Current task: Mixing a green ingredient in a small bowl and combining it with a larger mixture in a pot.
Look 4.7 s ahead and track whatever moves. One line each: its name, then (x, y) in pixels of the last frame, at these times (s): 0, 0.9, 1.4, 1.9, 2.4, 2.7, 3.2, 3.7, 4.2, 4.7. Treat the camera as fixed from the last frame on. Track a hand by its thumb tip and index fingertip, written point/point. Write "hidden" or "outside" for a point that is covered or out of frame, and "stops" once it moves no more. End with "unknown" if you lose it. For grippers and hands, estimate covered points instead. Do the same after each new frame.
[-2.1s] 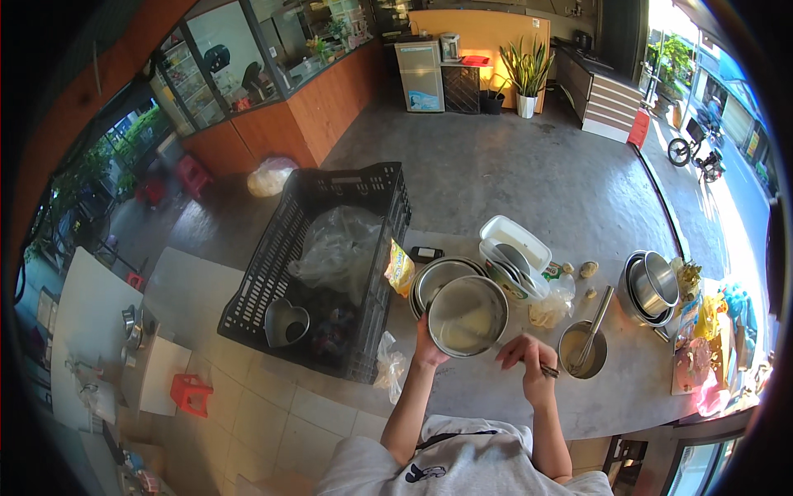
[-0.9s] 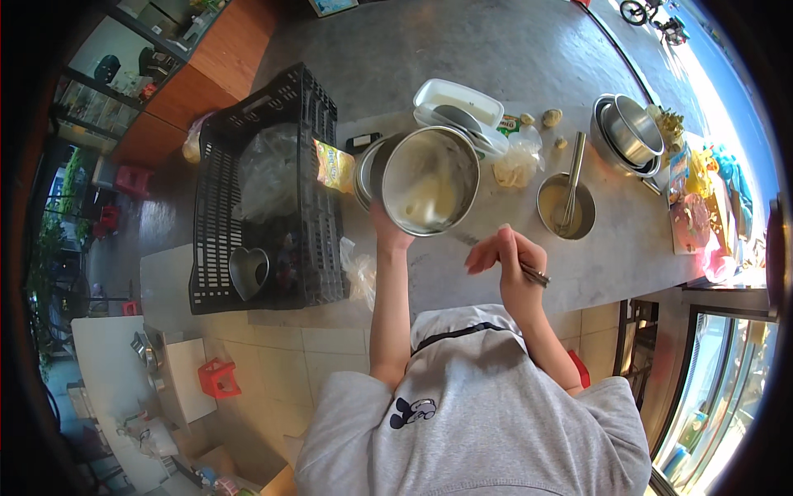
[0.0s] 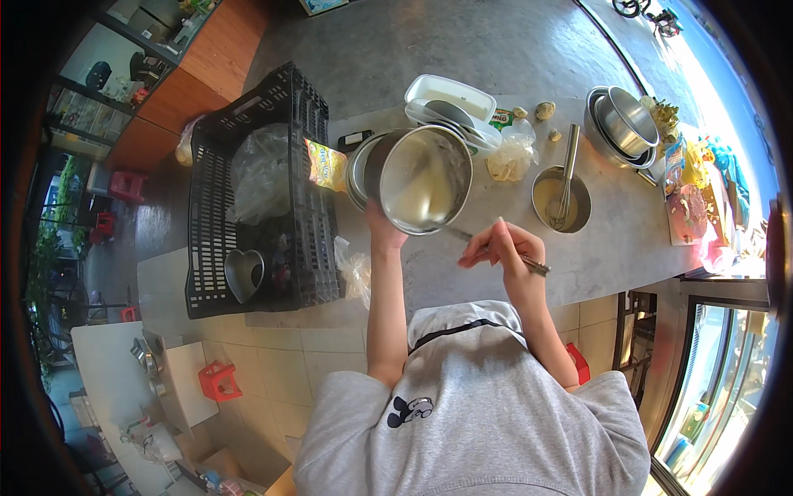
steel mixing bowl with pale mixture: (424, 180) (421, 183) (429, 169) (437, 177) (440, 178) (437, 178) (431, 177) (446, 180) (441, 177) (421, 180)
metal chopsticks: (493, 249) (494, 237) (488, 237) (494, 225) (505, 233) (498, 225) (494, 229) (504, 238) (491, 240) (467, 232)
left hand: (369, 185)/(391, 163) (363, 188)/(388, 164) (383, 171)/(400, 152) (392, 175)/(419, 155) (393, 176)/(415, 156) (392, 178)/(411, 159) (385, 178)/(403, 158) (400, 180)/(418, 162) (394, 176)/(412, 159) (369, 186)/(390, 165)
right hand: (506, 219)/(481, 240) (500, 222)/(476, 253) (501, 219)/(475, 235) (494, 222)/(477, 236) (501, 219)/(478, 238) (506, 218)/(485, 238) (488, 231)/(484, 253) (515, 222)/(492, 249) (514, 216)/(489, 249) (475, 231)/(464, 250)

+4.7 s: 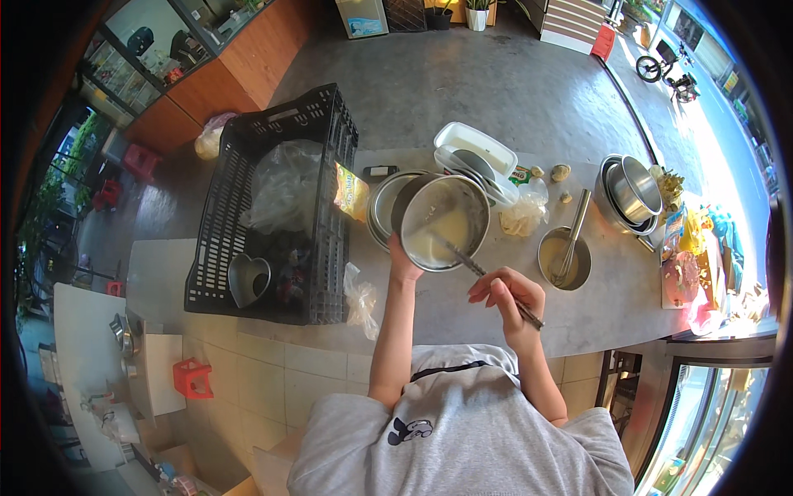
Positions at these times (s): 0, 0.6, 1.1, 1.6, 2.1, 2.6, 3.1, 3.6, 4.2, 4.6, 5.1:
metal chopsticks: (486, 277) (487, 286) (497, 286) (494, 291) (506, 281) (510, 286) (503, 290) (503, 290) (511, 287) (503, 294) (504, 293)
left hand: (394, 220)/(418, 204) (393, 225)/(414, 207) (402, 224)/(420, 208) (403, 223)/(421, 208) (405, 221)/(421, 204) (405, 223)/(426, 206) (410, 218)/(427, 200) (407, 219)/(433, 204) (416, 220)/(435, 207) (416, 222)/(432, 205) (409, 220)/(431, 205)
right hand: (494, 276)/(481, 293) (508, 286)/(484, 305) (520, 283)/(494, 302) (511, 285)/(491, 307) (519, 280)/(491, 299) (532, 272)/(503, 303) (520, 269)/(489, 291) (522, 269)/(492, 288) (532, 271)/(499, 293) (522, 272)/(492, 289) (514, 272)/(499, 298)

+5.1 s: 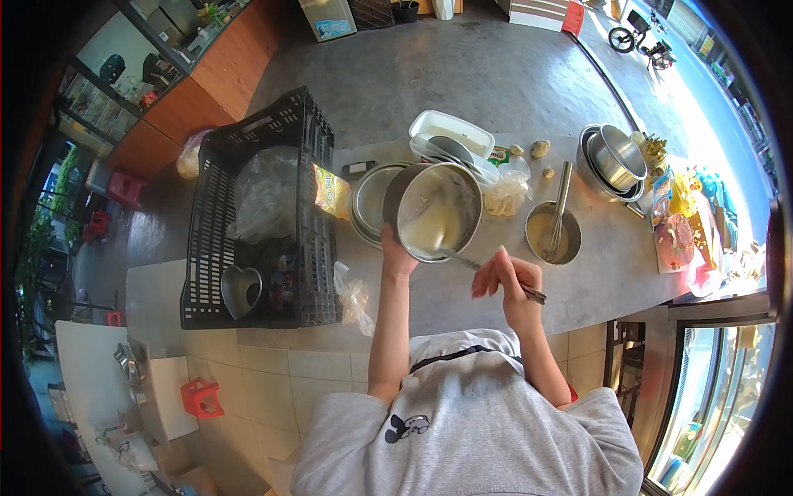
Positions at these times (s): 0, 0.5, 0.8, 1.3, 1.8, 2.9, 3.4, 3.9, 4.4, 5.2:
metal chopsticks: (492, 273) (493, 273) (482, 267) (486, 268) (486, 266) (486, 258) (502, 249) (509, 260) (503, 259) (491, 274)
right hand: (499, 250)/(488, 278) (508, 248)/(484, 277) (505, 247)/(480, 277) (507, 248)/(484, 277) (504, 248)/(478, 273) (509, 245)/(486, 270) (518, 240)/(492, 268) (516, 240)/(493, 263) (507, 247)/(484, 267) (504, 252)/(483, 279)

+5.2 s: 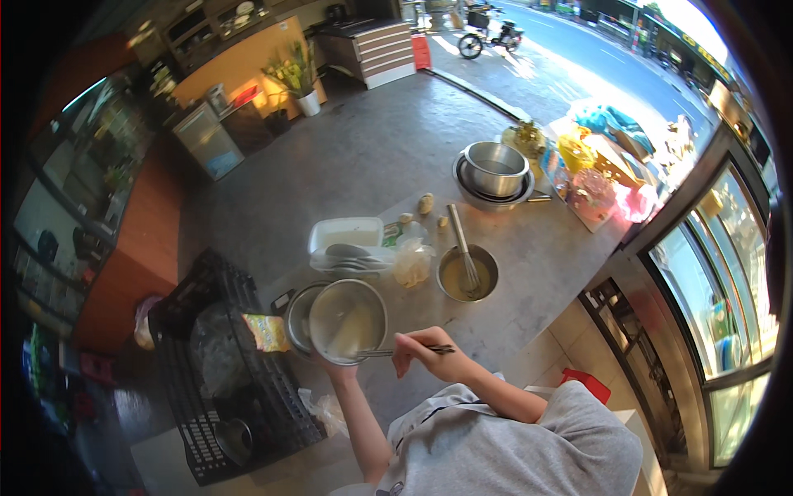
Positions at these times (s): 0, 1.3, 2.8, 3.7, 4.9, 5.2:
steel mixing bowl with pale mixture: (347, 322) (341, 327) (350, 320) (375, 321) (349, 321) (352, 321)
metal chopsticks: (403, 352) (393, 364) (399, 335) (400, 305) (398, 331) (381, 341)
left hand: (308, 335)/(320, 309) (305, 346)/(312, 326) (312, 338)/(322, 317) (333, 340)/(348, 318) (313, 331)/(324, 311) (316, 335)/(325, 314)
right hand: (403, 330)/(400, 359) (389, 359)/(393, 375) (420, 304)/(417, 339) (410, 283)/(416, 308) (365, 333)/(378, 347) (380, 309)/(378, 334)

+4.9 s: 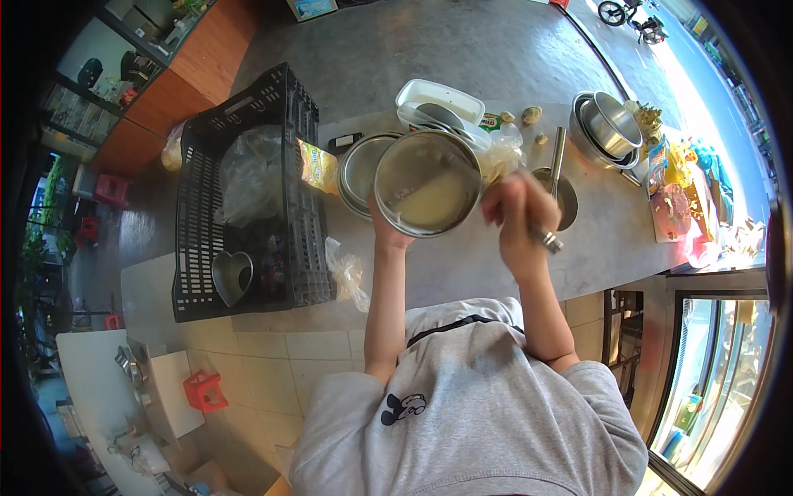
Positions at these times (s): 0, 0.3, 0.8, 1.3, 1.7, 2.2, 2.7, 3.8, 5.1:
metal chopsticks: (520, 211) (485, 215) (507, 213) (492, 228) (518, 216) (497, 221) (491, 280) (512, 229) (505, 238)
right hand: (488, 195)/(482, 220) (504, 179)/(482, 205) (525, 189)/(490, 210) (510, 198)/(493, 239) (521, 190)/(498, 221) (514, 189)/(499, 223) (463, 287)/(485, 288) (526, 215)/(500, 235) (533, 210)/(505, 232)

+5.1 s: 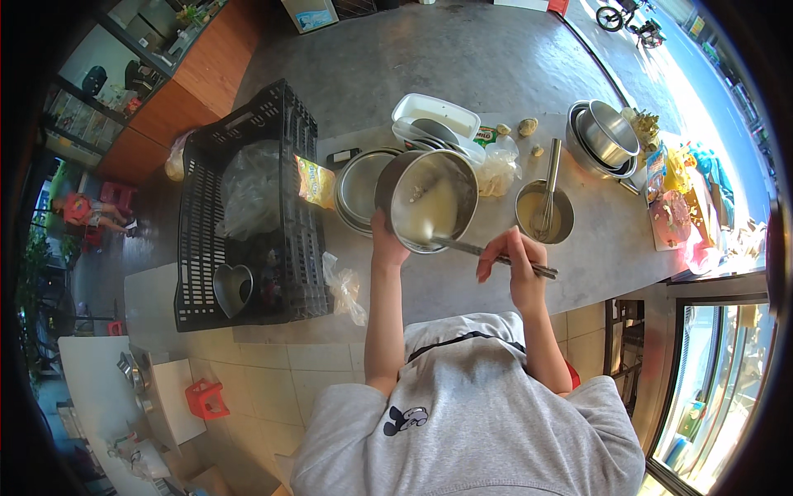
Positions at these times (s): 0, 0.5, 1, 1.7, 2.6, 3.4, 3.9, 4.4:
steel mixing bowl with pale mixture: (430, 201) (428, 200) (429, 202) (432, 201) (436, 202) (432, 200) (431, 195) (425, 181)
metal chopsticks: (493, 255) (490, 252) (490, 255) (492, 250) (497, 247) (486, 246) (485, 243) (484, 231)
left hand: (379, 198)/(401, 178) (380, 199)/(402, 181) (380, 199)/(403, 181) (378, 199)/(404, 182) (381, 199)/(408, 184) (381, 197)/(408, 179) (379, 193)/(404, 175) (375, 182)/(398, 162)
right hand: (521, 227)/(493, 249) (523, 223)/(494, 247) (513, 226)/(489, 247) (517, 221)/(491, 242) (512, 224)/(490, 245) (523, 216)/(497, 235) (517, 212)/(489, 226) (504, 196)/(481, 217)

